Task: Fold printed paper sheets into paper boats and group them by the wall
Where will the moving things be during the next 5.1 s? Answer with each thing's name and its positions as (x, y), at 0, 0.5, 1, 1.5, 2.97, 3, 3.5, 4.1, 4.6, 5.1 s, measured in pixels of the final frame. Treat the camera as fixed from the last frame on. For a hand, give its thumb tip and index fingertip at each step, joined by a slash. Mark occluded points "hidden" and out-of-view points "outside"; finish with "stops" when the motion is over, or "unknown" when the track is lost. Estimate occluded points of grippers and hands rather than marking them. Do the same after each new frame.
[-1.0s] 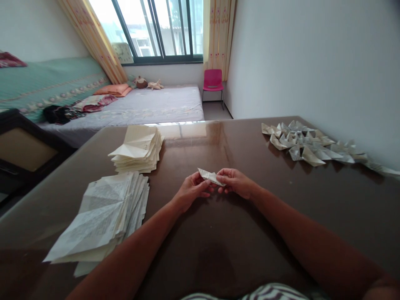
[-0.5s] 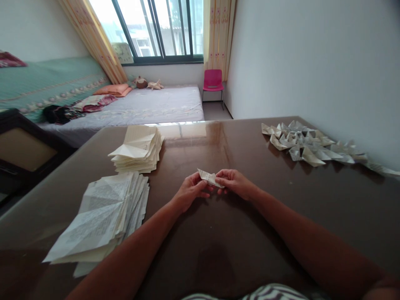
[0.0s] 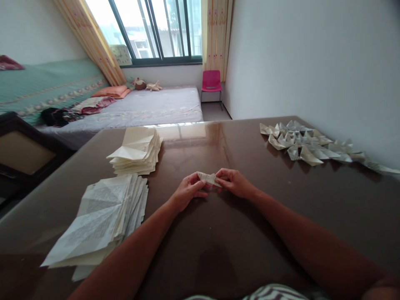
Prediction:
folded paper boat: (209, 178) (207, 181) (209, 183) (213, 183) (213, 183) (214, 183) (216, 182) (273, 154) (287, 154) (291, 157)
left hand: (209, 183)/(209, 180) (209, 185)/(209, 184) (207, 184)/(208, 186) (209, 188)/(208, 183) (215, 190)/(215, 181) (215, 190)/(215, 181) (215, 189)/(215, 181) (211, 182)/(210, 172) (210, 182)/(212, 176) (210, 183)/(213, 178)
right hand: (215, 182)/(215, 182) (213, 184)/(213, 185) (214, 184)/(213, 185) (220, 181)/(220, 178) (217, 184)/(217, 183) (216, 184)/(217, 182) (219, 182)/(220, 182) (274, 156)/(274, 154) (283, 155)/(289, 156) (260, 163)/(264, 165)

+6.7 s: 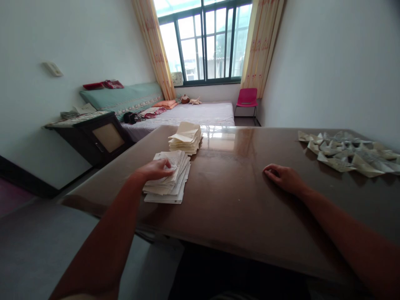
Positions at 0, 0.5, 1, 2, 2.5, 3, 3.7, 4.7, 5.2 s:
creased white printed paper sheet: (162, 173) (162, 172) (159, 171) (253, 177) (241, 171) (241, 168) (241, 169) (242, 168) (241, 171)
left hand: (174, 172)/(170, 170) (174, 167)/(169, 167) (179, 168)/(173, 168) (243, 186)/(243, 186) (234, 182)/(237, 172) (230, 167)/(228, 159) (239, 178)/(245, 174) (237, 181)/(243, 172) (234, 176)/(235, 170)
right hand: (266, 173)/(265, 172) (266, 173)/(265, 172) (266, 173)/(266, 173) (266, 174)/(269, 150) (255, 178)/(254, 177) (254, 167)/(256, 155) (253, 169)/(250, 169) (236, 185)/(235, 167) (251, 179)/(252, 168)

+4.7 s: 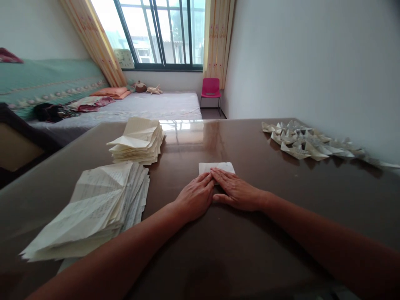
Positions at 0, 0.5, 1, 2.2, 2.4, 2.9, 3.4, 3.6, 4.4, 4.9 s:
left hand: (215, 194)/(220, 179) (210, 187)/(210, 177) (207, 185)/(211, 179) (202, 189)/(207, 188) (206, 192)/(212, 186) (206, 194)/(211, 187) (207, 194)/(213, 190) (210, 193)/(213, 190) (211, 194)/(214, 186) (210, 189)/(211, 188)
right hand: (214, 200)/(210, 174) (229, 186)/(228, 171) (229, 182)/(228, 181) (222, 171)/(226, 176) (221, 172)/(225, 175) (221, 173)/(221, 168) (222, 173)/(221, 164) (222, 173)/(221, 164) (221, 213)/(215, 178) (215, 206)/(210, 176)

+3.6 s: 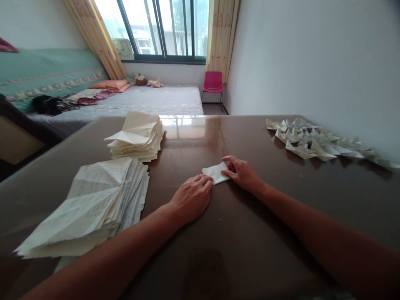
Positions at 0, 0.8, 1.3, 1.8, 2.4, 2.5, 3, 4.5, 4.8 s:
left hand: (210, 192)/(214, 188) (212, 193)/(214, 184) (211, 188)/(211, 187) (207, 184)/(209, 171) (209, 184)/(215, 174) (211, 186)/(216, 179) (209, 183)/(206, 182) (215, 190)/(221, 183) (212, 189)/(222, 185)
right hand: (223, 171)/(223, 162) (222, 213)/(216, 176) (216, 205)/(211, 174) (217, 192)/(217, 168) (216, 193)/(214, 169) (215, 197)/(212, 171) (220, 188)/(216, 168) (230, 179)/(227, 180) (234, 182)/(231, 184)

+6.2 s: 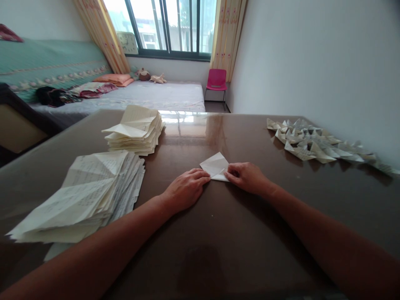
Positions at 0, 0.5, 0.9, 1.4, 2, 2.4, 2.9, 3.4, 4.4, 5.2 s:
creased white printed paper sheet: (216, 167) (216, 167) (216, 167) (215, 165) (217, 166) (215, 168) (218, 183) (220, 183) (219, 177) (221, 178)
left hand: (204, 185)/(213, 181) (207, 186)/(216, 181) (207, 186)/(216, 181) (207, 187)/(216, 180) (203, 185)/(214, 181) (199, 180)/(208, 174) (208, 195)/(214, 192) (216, 200)/(222, 198) (216, 184)/(214, 179) (218, 184)/(218, 178)
right hand: (226, 174)/(232, 178) (225, 174)/(232, 179) (225, 175)/(233, 179) (226, 181)/(216, 180) (232, 182)/(230, 182) (230, 173)/(231, 175) (233, 169)/(225, 174) (226, 180)/(223, 175) (225, 186)/(227, 188) (222, 187)/(225, 185)

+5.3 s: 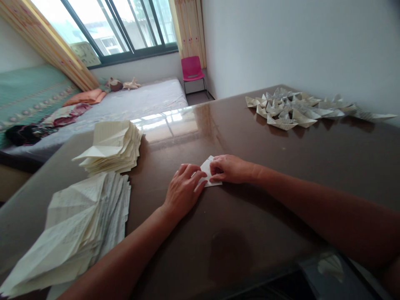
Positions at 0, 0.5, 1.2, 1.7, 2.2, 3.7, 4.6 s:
creased white printed paper sheet: (208, 172) (207, 172) (210, 173) (209, 173) (207, 174) (208, 184) (203, 183)
left hand: (206, 182)/(208, 179) (212, 195)/(220, 186) (209, 194)/(224, 184) (207, 196)/(221, 186) (193, 196)/(205, 191) (198, 201)/(204, 184) (191, 194)/(195, 195)
right hand: (212, 181)/(214, 178) (213, 178)/(214, 177) (217, 167)/(218, 165) (217, 175)/(216, 175) (216, 181)/(212, 182) (212, 175)/(204, 181) (219, 183)/(217, 188)

